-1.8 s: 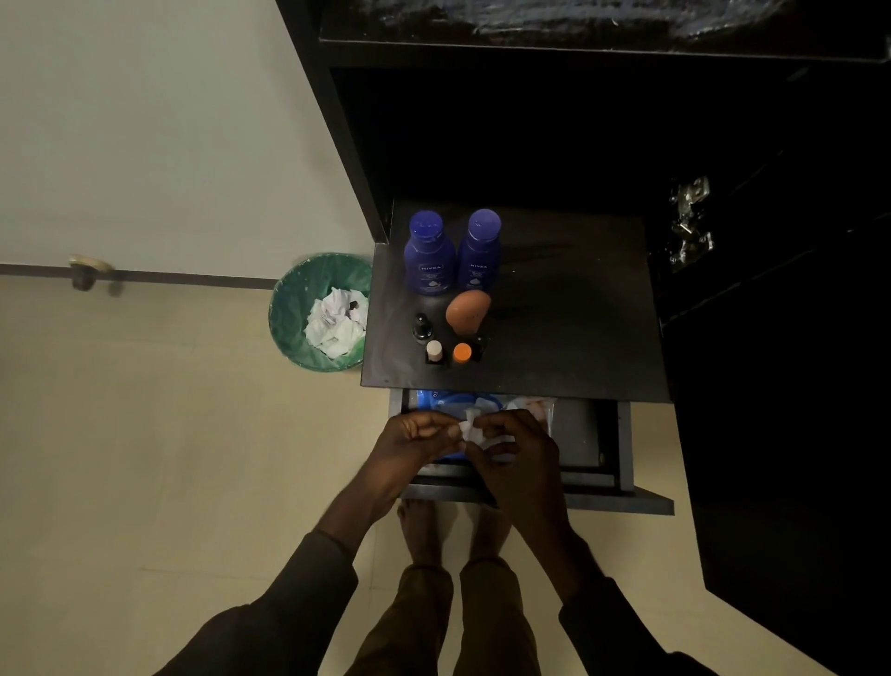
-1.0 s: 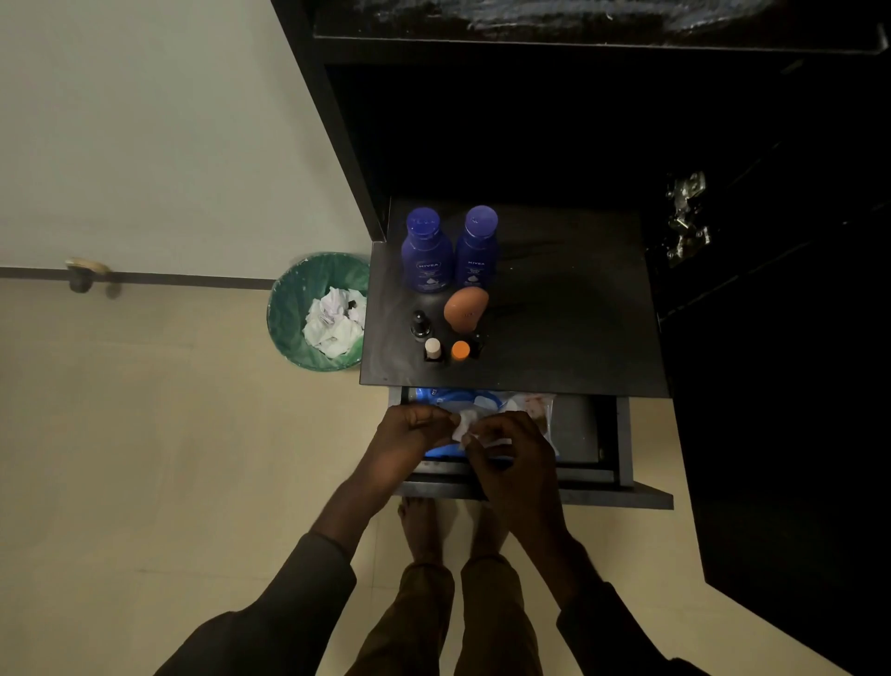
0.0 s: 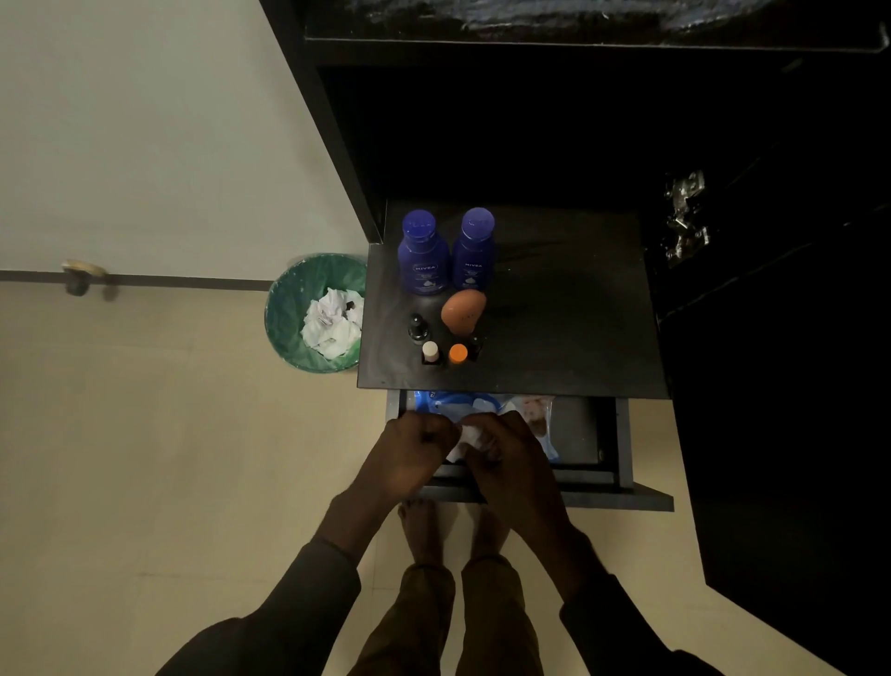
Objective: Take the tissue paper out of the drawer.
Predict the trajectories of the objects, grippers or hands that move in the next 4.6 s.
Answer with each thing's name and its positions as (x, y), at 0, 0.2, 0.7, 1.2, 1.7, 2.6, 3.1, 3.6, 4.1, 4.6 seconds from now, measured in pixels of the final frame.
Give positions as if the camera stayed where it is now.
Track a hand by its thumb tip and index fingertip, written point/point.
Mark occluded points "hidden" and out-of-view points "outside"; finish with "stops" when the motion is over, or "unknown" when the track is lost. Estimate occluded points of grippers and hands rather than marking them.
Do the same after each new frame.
white tissue sheet: (466, 440) (461, 437) (461, 437) (457, 435) (461, 433) (465, 434) (464, 435) (461, 425) (498, 430) (494, 449)
left hand: (451, 430)/(462, 435) (462, 438)/(461, 427) (439, 435)/(452, 436) (439, 435)/(453, 430) (446, 433)/(457, 433) (453, 426)/(467, 428) (452, 434)/(466, 440) (457, 429)/(444, 412) (482, 410)/(481, 392) (430, 408)/(440, 398)
right hand: (461, 446)/(467, 418) (464, 444)/(473, 420) (459, 432)/(465, 409) (450, 456)/(467, 421) (452, 451)/(465, 422) (478, 439)/(476, 433) (467, 446)/(469, 433) (491, 444)/(501, 423) (529, 459)/(524, 436) (538, 463)/(542, 425)

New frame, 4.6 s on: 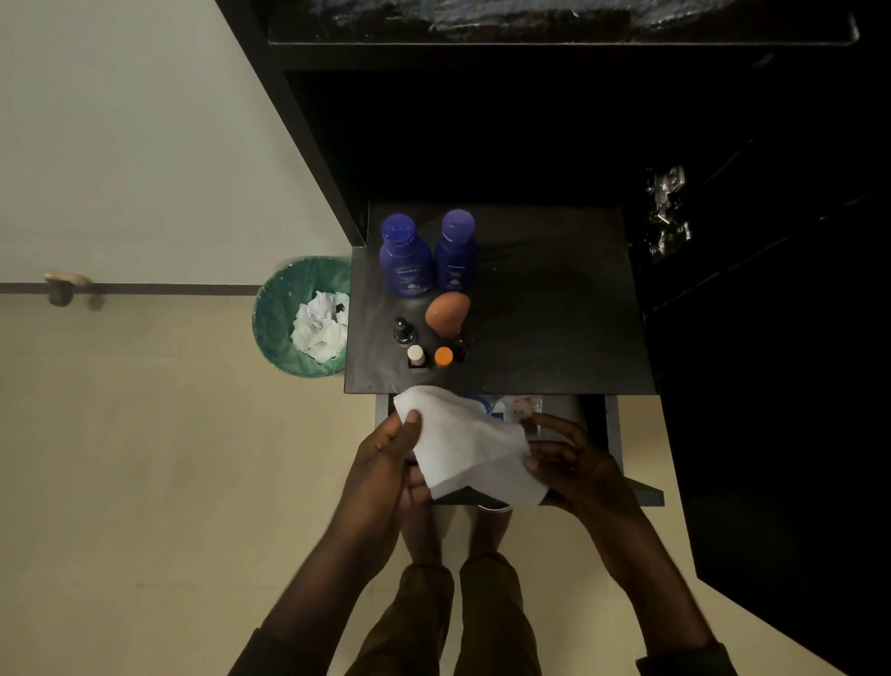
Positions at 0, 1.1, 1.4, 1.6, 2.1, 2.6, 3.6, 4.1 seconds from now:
white tissue sheet: (483, 452) (513, 468) (514, 455) (513, 455) (516, 469) (527, 465) (579, 363) (553, 332)
white tissue sheet: (452, 440) (485, 456) (475, 447) (477, 447) (483, 468) (505, 495) (450, 461) (457, 463)
left hand: (416, 413)/(428, 402) (469, 436)/(464, 427) (493, 467)/(445, 403) (486, 466)/(470, 420) (515, 472)/(466, 416) (481, 466)/(491, 460) (425, 499)/(421, 470) (449, 467)/(438, 453)
right hand: (527, 464)/(531, 425) (557, 467)/(519, 417) (530, 464)/(524, 411) (518, 458)/(528, 419) (522, 444)/(532, 419) (527, 442)/(546, 418) (597, 352)/(607, 298) (569, 332)/(577, 283)

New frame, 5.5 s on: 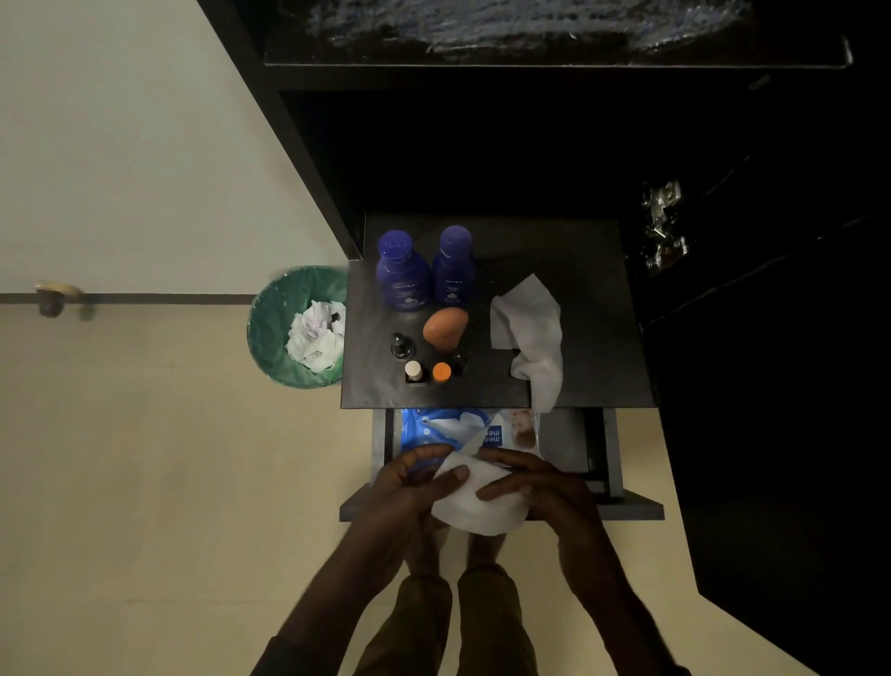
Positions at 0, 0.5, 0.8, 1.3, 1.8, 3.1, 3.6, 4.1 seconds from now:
white tissue sheet: (477, 495) (475, 435) (448, 435) (443, 439) (443, 435) (448, 431) (453, 426) (464, 433)
left hand: (457, 475)/(453, 457) (431, 445)/(446, 428) unknown
right hand: (493, 486)/(495, 472) (485, 456)/(485, 430) (473, 443)/(446, 415) (461, 480)/(475, 438) (460, 447)/(460, 414) (461, 460)/(464, 418) (451, 531)/(458, 452) (479, 440)/(484, 423)

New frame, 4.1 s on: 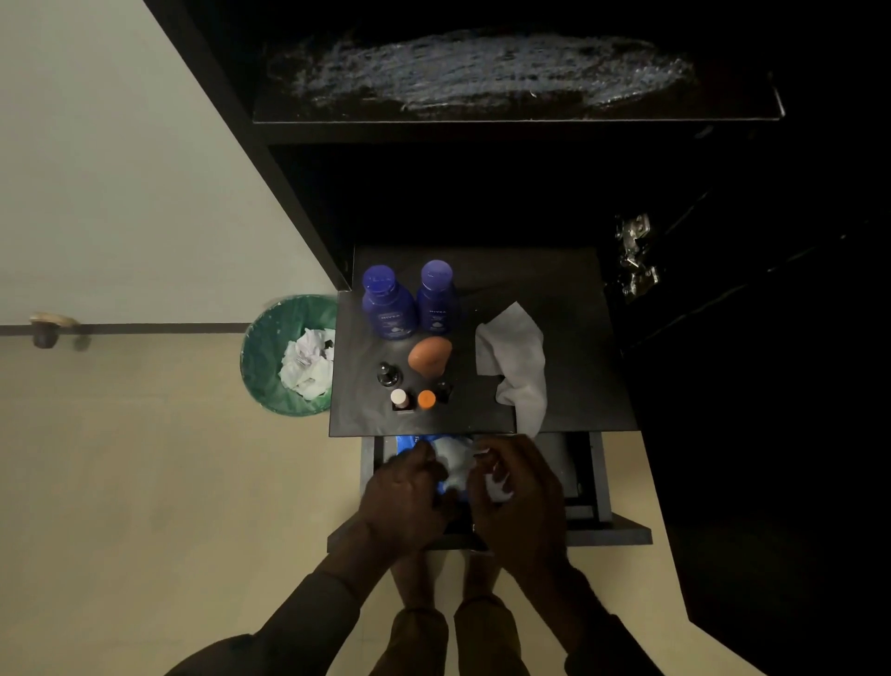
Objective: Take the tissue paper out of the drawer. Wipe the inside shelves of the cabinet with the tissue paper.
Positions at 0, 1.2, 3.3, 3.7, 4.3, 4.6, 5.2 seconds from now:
white tissue sheet: (515, 360) (574, 376) hidden (521, 197) (649, 55) outside hidden
black drawer: (487, 492) (487, 492) hidden hidden hidden (492, 450) (492, 450)
left hand: (467, 496)/(449, 470) (500, 493)/(512, 494) unknown
right hand: (468, 467)/(473, 450) (601, 359)/(578, 357) unknown

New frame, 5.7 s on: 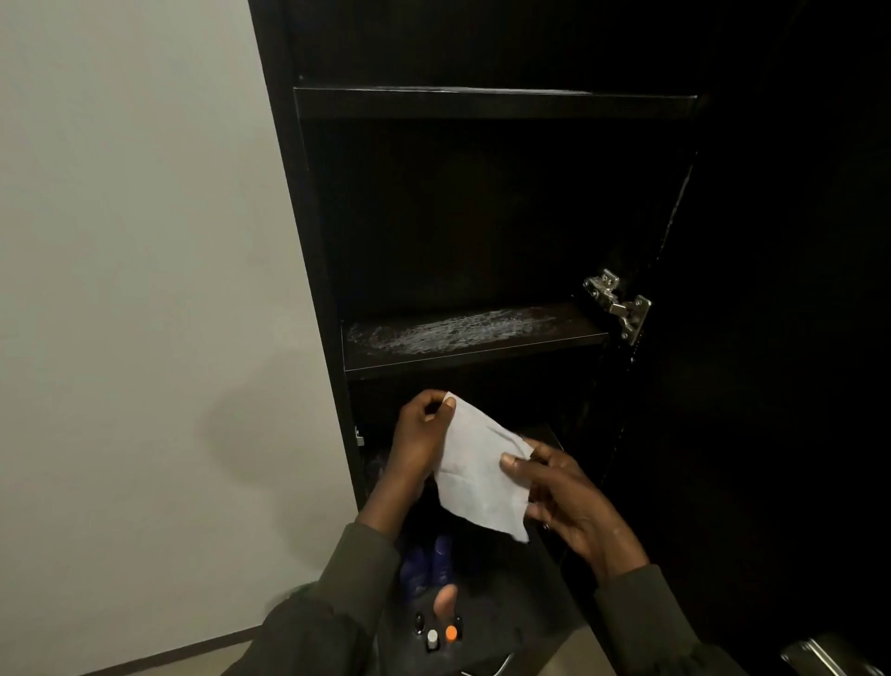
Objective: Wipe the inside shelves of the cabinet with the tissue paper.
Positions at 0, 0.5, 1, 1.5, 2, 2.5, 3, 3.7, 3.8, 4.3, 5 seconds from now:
white tissue sheet: (482, 467) (521, 443) (520, 431) (526, 440) (524, 437) (515, 412) (503, 415) (528, 422) (525, 412) (483, 441) (493, 435)
left hand: (455, 401)/(459, 401) (476, 415)/(485, 395) (475, 403)/(477, 395) (498, 432)/(491, 436) (498, 453)/(501, 418) (526, 430)/(519, 395) (498, 413)/(496, 396) (420, 422)/(428, 414) (415, 424)/(423, 415) (400, 428)/(411, 417) (404, 415)/(418, 407)
right hand: (501, 464)/(498, 446) (547, 416)/(542, 385) (568, 399)/(530, 399) (532, 439)/(527, 426) (539, 423)/(536, 423) (518, 407)/(522, 380) (519, 405)/(523, 387) (538, 420)/(530, 403) (537, 419)/(528, 402) (468, 455)/(485, 440) (461, 456)/(490, 434)

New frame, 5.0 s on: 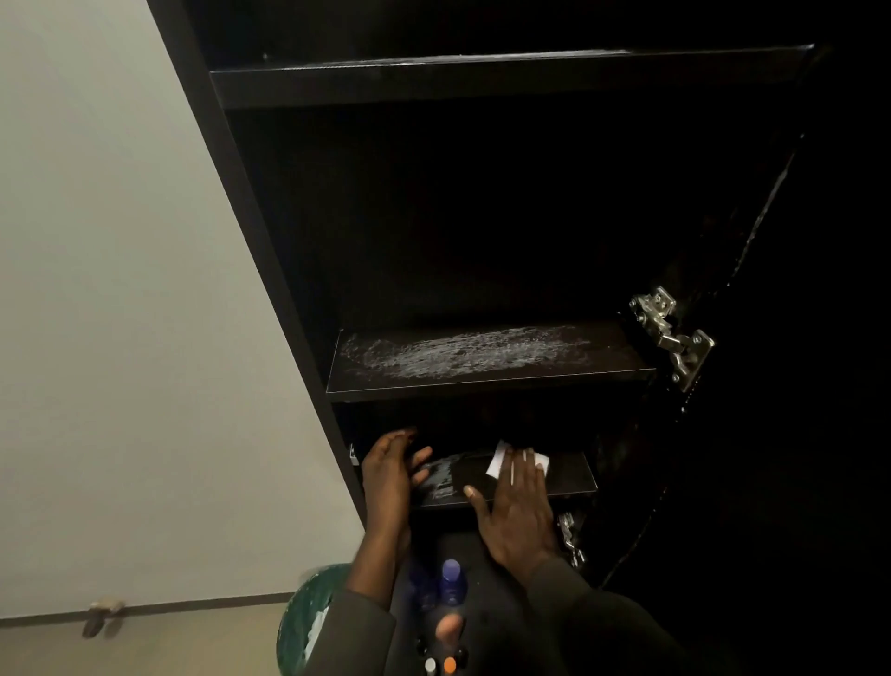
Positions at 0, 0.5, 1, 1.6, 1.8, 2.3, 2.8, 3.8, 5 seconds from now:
white tissue sheet: (512, 463) (539, 459) (512, 464) (482, 469) (412, 481) (488, 436) (403, 463) (451, 464) (478, 453)
left hand: (404, 437)/(420, 430) (398, 432)/(411, 428) (397, 428)/(408, 432) (387, 420)/(401, 427) (379, 417)/(394, 436) (363, 405)/(386, 418) (362, 403)/(388, 415) (358, 399)/(385, 413) (329, 397)/(361, 402)
right hand: (470, 483)/(511, 459) (507, 473)/(549, 453) (389, 505)/(386, 468) (486, 512)/(479, 465) (410, 526)/(392, 480) (497, 453)/(491, 442) (388, 501)/(371, 472) (441, 500)/(446, 469) (469, 495)/(469, 457)

